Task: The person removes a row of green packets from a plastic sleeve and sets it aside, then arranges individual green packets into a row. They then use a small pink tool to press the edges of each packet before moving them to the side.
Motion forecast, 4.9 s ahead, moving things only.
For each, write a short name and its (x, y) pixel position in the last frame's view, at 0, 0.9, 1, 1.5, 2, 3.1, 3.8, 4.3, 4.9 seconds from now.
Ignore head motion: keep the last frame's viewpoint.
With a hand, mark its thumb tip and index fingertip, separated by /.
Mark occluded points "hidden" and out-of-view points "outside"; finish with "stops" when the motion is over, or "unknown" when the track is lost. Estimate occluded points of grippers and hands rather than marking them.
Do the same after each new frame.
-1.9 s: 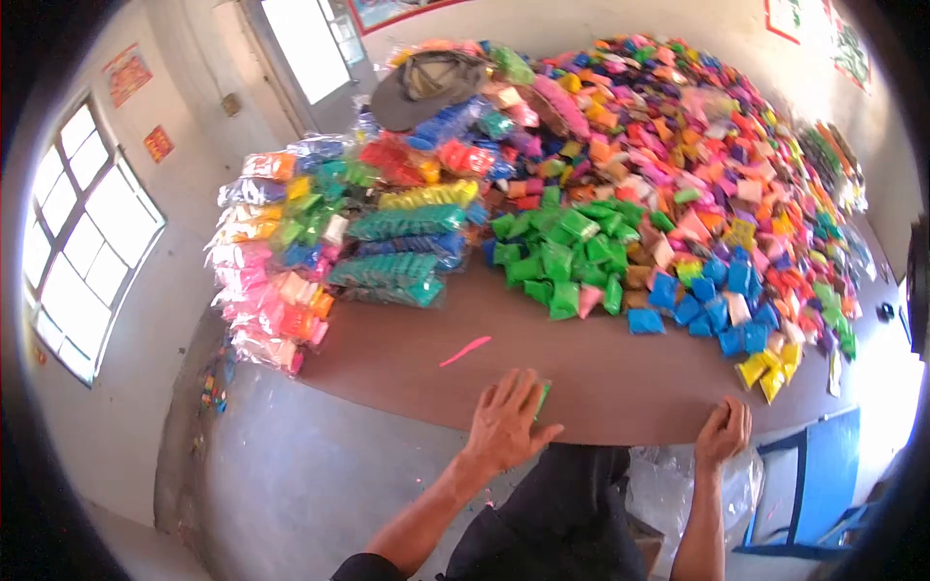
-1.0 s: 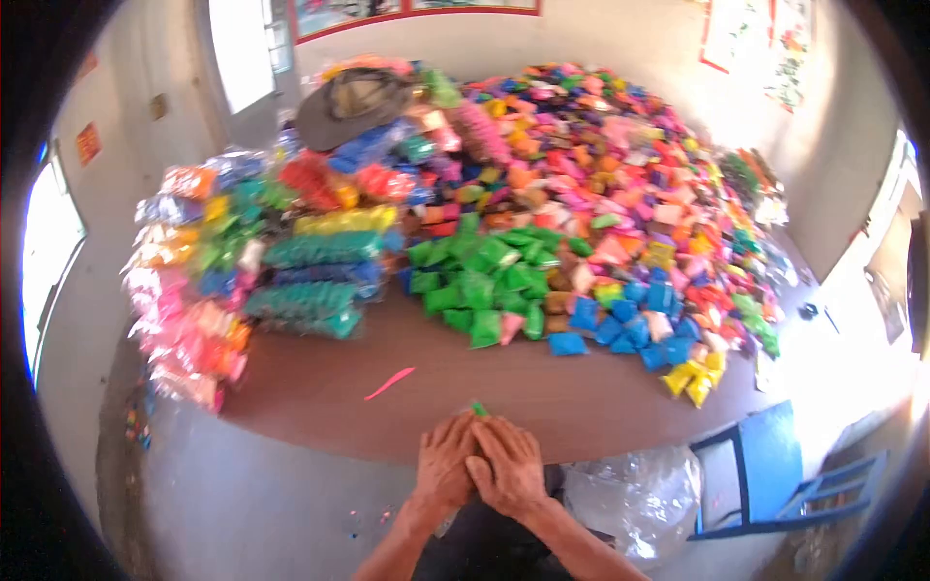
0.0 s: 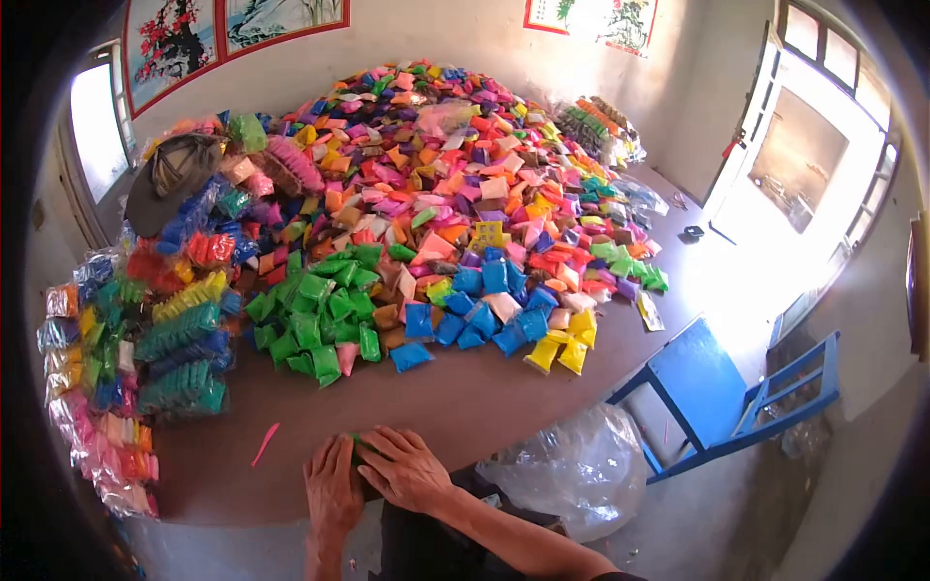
small pink plastic tool: (266, 443) (273, 437) (274, 438) (264, 440) (345, 441) (330, 458) (325, 455) (352, 467) (334, 468)
left hand: (352, 471)/(346, 441) (266, 449)/(263, 450) (267, 452)/(264, 452) (259, 457)/(259, 450) (341, 452)/(337, 450) (329, 470)/(327, 465) (322, 464)/(321, 461) (343, 479)/(342, 471) (335, 482)/(331, 478)

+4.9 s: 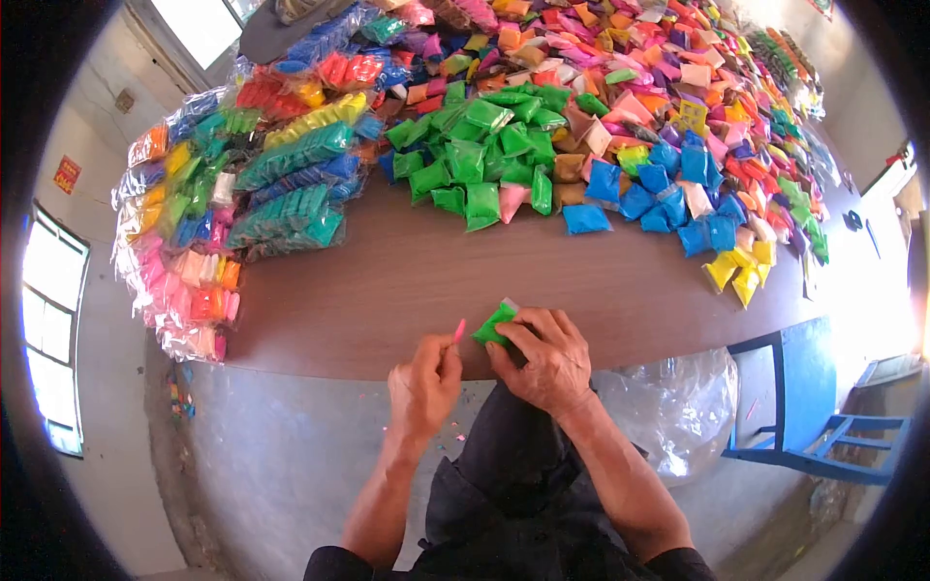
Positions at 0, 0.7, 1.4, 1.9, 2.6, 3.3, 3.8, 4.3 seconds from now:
small pink plastic tool: (458, 333) (457, 337) (490, 322) (465, 303) (470, 302) (401, 339) (384, 308) (391, 305)
green clay packet: (496, 324) (495, 324) (502, 324) (498, 326) (494, 325) (529, 319) (617, 310) (687, 301)
left hand: (453, 350)/(450, 344) (453, 354)/(448, 349) (476, 333)/(474, 332) (454, 312)/(452, 311) (459, 306)/(457, 310) (393, 349)/(392, 350) (379, 321)/(379, 321) (386, 317)/(384, 314)
right hand: (496, 346)/(504, 329) (498, 340)/(506, 327) (512, 347)/(507, 331) (517, 347)/(505, 332) (504, 352)/(502, 336) (543, 338)/(546, 322) (668, 309)/(672, 283) (483, 232)/(483, 195)

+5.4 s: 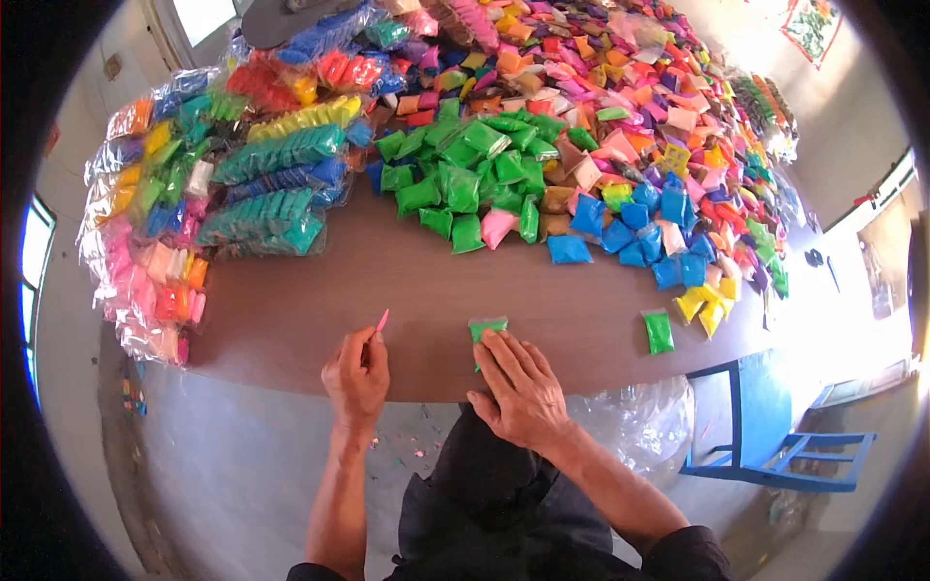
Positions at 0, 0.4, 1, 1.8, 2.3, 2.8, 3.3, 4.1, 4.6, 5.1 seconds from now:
small pink plastic tool: (382, 322) (446, 348) (483, 345) (494, 337) (496, 333) (504, 337) (482, 344) (444, 352) (467, 377) hidden
green clay packet: (487, 336) (486, 359) (490, 355) (494, 354) (492, 354) (492, 355) (493, 353) (486, 359) (486, 370) (483, 374)
left hand: (374, 336)/(372, 333) (433, 360)/(430, 354) (473, 350)/(468, 346) (484, 341)/(477, 339) (484, 333)/(478, 330) (485, 340)/(483, 340) (470, 345)/(460, 348) (432, 359)/(426, 359) (456, 385)/(457, 372) (453, 384)/(456, 359)
right hand: (476, 393)/(479, 347) (484, 394)/(486, 368) (487, 385)/(487, 368) (487, 384)/(489, 368) (486, 383)/(488, 365) (488, 382)/(489, 367) (489, 384)/(489, 368) (482, 396)/(484, 368) (491, 394)/(492, 373) (502, 395)/(491, 371)

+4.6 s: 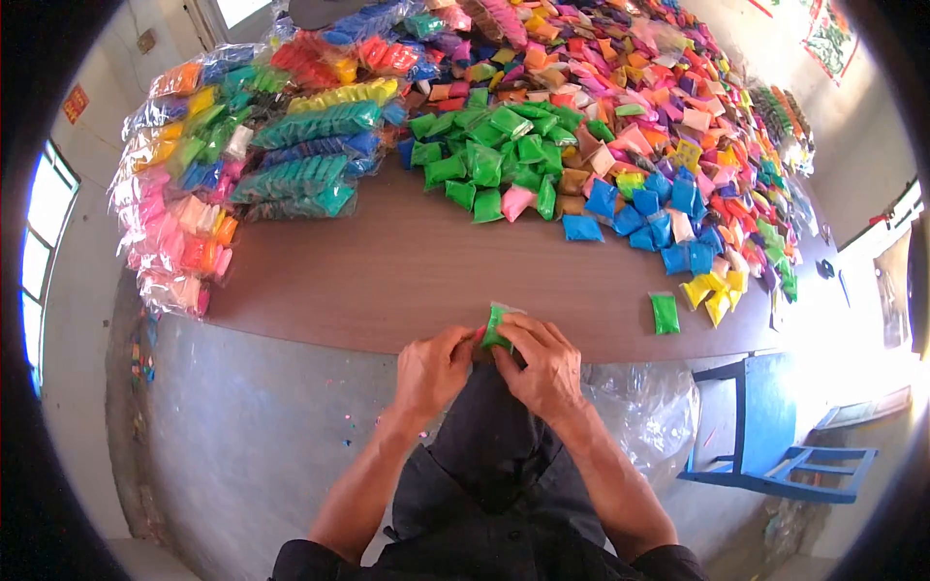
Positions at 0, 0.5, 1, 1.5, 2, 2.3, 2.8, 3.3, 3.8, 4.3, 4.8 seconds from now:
small pink plastic tool: (478, 336) hidden hidden hidden hidden hidden (448, 312) (461, 314) (458, 303) (469, 316) (476, 322)
green clay packet: (497, 327) (494, 332) (496, 327) (497, 325) (489, 321) (496, 319) (488, 324) (488, 321) (483, 314) stops
left hand: (467, 343)/(469, 331) (464, 341)/(469, 318) (480, 355)/(474, 341) (471, 335)/(461, 327) (468, 333)/(458, 325) (476, 330)/(471, 309) (443, 324)/(437, 326) (451, 330)/(447, 324) (455, 318)/(451, 316) (464, 333)/(458, 333) (465, 330)/(458, 335)
right hand: (500, 352)/(502, 329) (510, 353)/(501, 328) (510, 344)/(509, 323) (514, 340)/(511, 319) (494, 337)/(512, 329) (495, 333)/(515, 329) (483, 338)/(506, 328) (488, 337)/(505, 324) (488, 335)/(488, 317) (491, 329)/(491, 311) (492, 326)/(494, 310)

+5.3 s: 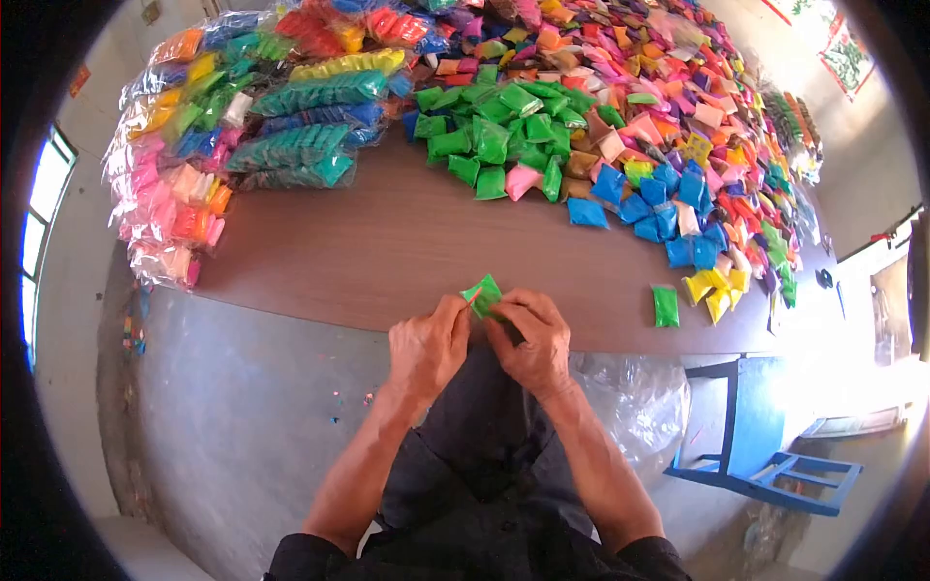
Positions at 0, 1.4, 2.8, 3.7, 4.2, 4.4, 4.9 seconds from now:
small pink plastic tool: (472, 298) (436, 269) (431, 262) stops
green clay packet: (484, 295) (571, 298) (649, 305) stops
left hand: (464, 313)/(460, 309) (426, 277)/(421, 278) (423, 272)/(420, 271) stops
right hand: (493, 322)/(497, 307) (595, 313)/(580, 297) (622, 326)/(612, 308) (390, 511)/(375, 463) (390, 529)/(380, 467) (439, 371)/(428, 344) (500, 199)/(499, 190)

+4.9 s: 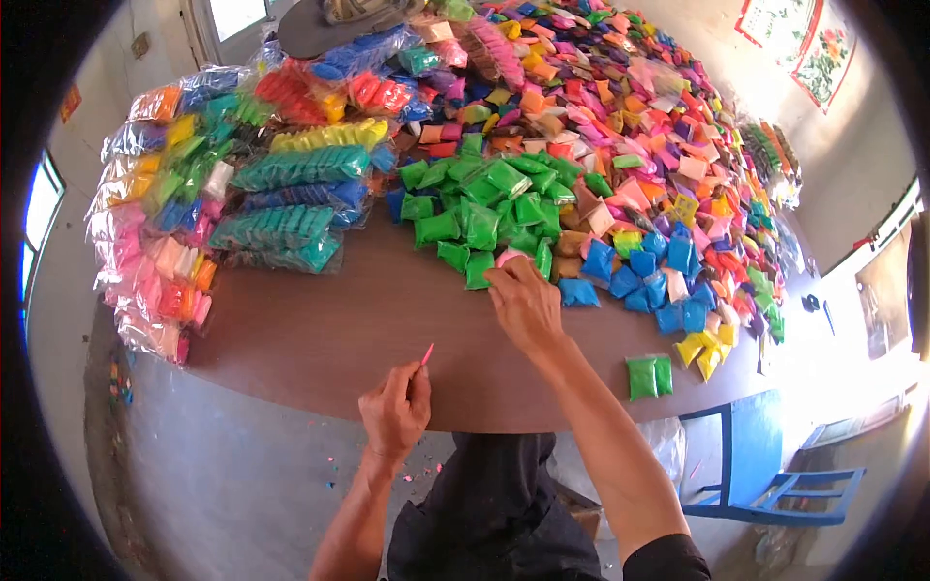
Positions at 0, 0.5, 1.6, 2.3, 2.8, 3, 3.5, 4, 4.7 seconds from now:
small pink plastic tool: (426, 356) (426, 356) (439, 361) (507, 377) (529, 372) (524, 357) (508, 375) (495, 376) (500, 388)
green clay packet: (480, 270) (497, 373) (518, 379) (520, 378) (528, 377) (523, 379) (525, 386) (525, 395) (529, 397)
left hand: (421, 368)/(417, 368) (419, 369)/(416, 370) (432, 375)/(428, 371) (493, 386)/(497, 375) (517, 376)/(513, 377) (513, 363)/(508, 360) (497, 382)/(494, 380) (486, 384)/(486, 381) (491, 399)/(486, 398)
right hand: (493, 288)/(491, 279) (524, 369)/(526, 365) (517, 420)/(520, 390) (523, 418)/(520, 390) (522, 416)/(520, 390) (523, 415)/(521, 390) (521, 426)/(526, 395) (526, 427)/(527, 398) (531, 423)/(538, 402)

